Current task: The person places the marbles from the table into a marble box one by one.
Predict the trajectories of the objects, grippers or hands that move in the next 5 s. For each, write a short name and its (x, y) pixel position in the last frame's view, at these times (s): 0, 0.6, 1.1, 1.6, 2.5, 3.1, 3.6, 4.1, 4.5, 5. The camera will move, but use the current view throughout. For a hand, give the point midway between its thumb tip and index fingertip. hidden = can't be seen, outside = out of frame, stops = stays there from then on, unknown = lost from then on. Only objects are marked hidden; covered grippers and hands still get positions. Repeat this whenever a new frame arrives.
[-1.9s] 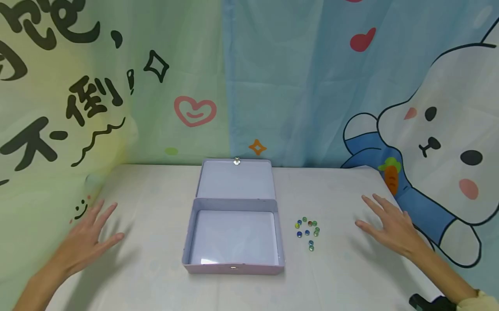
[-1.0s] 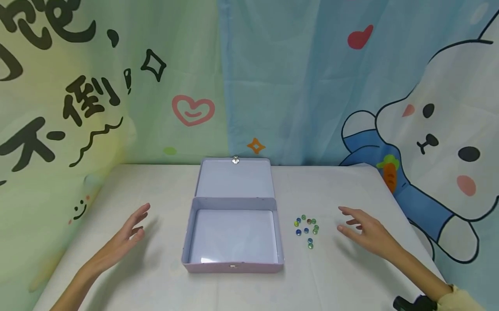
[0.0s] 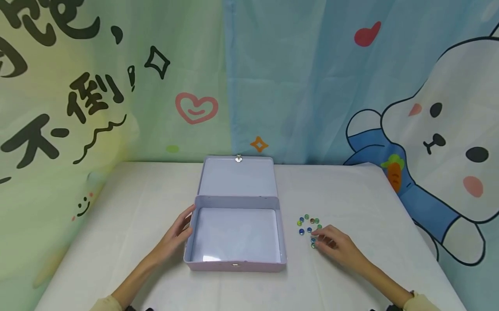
light blue glass marble: (313, 239) (314, 240) (313, 240) (314, 239) (317, 233) (275, 220) (237, 213) (220, 221) (213, 228) (213, 228)
right hand: (319, 237) (318, 237) (318, 238) (318, 238) (321, 232) (281, 220) (244, 213) (228, 221) (222, 227) (222, 227)

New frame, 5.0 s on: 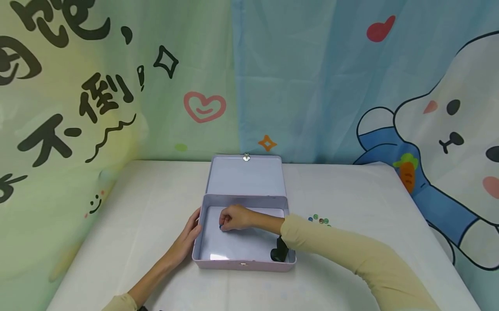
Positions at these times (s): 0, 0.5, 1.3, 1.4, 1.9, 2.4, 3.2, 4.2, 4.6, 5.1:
light blue glass marble: (221, 227) (221, 227) (234, 230) stops
red glass marble: (321, 220) (321, 220) (321, 220) (321, 220) (321, 220) (321, 220) (321, 221) (319, 221) (319, 217) (314, 207)
right hand: (229, 226) (229, 226) (239, 213) (247, 212) (322, 206) (332, 213) (324, 221) (322, 221) (324, 216) (318, 207)

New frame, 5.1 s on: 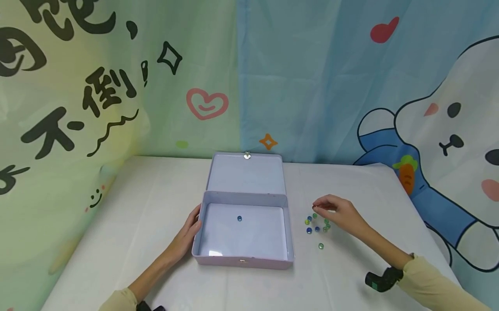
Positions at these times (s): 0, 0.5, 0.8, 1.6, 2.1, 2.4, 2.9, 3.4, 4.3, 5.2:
red glass marble: (314, 206) (301, 205) (291, 202) (246, 198) (227, 206) (222, 213) (224, 219) (223, 220) (224, 224) (253, 242)
right hand: (318, 206) (305, 204) (296, 201) (253, 198) (235, 207) (231, 212) (232, 218) (231, 219) (231, 222) (247, 207)

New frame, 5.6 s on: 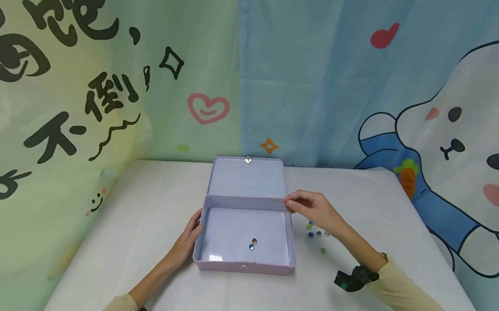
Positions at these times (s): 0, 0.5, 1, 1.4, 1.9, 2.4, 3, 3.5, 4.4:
green glass marble: (327, 234) (327, 234) (327, 234) (326, 233) (326, 233) (327, 235) (329, 231) (323, 233) (302, 231)
right hand: (290, 201) (333, 218) (333, 232) (330, 231) (329, 232) (330, 232) (333, 229) (327, 231) (309, 230)

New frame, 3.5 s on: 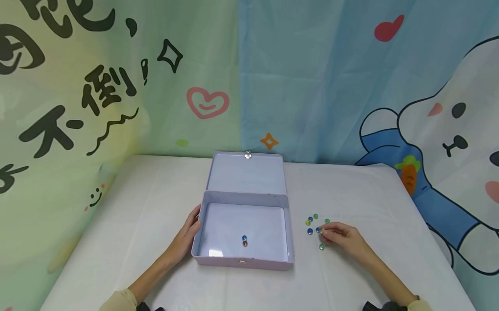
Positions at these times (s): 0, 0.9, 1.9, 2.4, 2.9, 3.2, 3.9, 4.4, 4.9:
green glass marble: (322, 230) (302, 228) (245, 208) (225, 214) (221, 222) (223, 225) (224, 224) (243, 234) (243, 234)
right hand: (326, 228) (308, 227) (252, 209) (232, 214) (230, 221) (231, 223) (232, 224) (235, 217) (254, 200)

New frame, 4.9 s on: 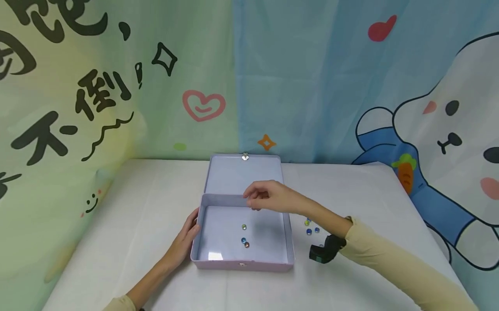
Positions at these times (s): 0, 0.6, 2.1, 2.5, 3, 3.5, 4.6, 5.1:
dark blue glass marble: (317, 230) (317, 230) (317, 229) (316, 229) (316, 229) (317, 227) (277, 216) (253, 210)
right hand: (252, 202) (327, 197) (320, 227) (320, 228) (320, 228) (321, 225) (283, 215) (259, 211)

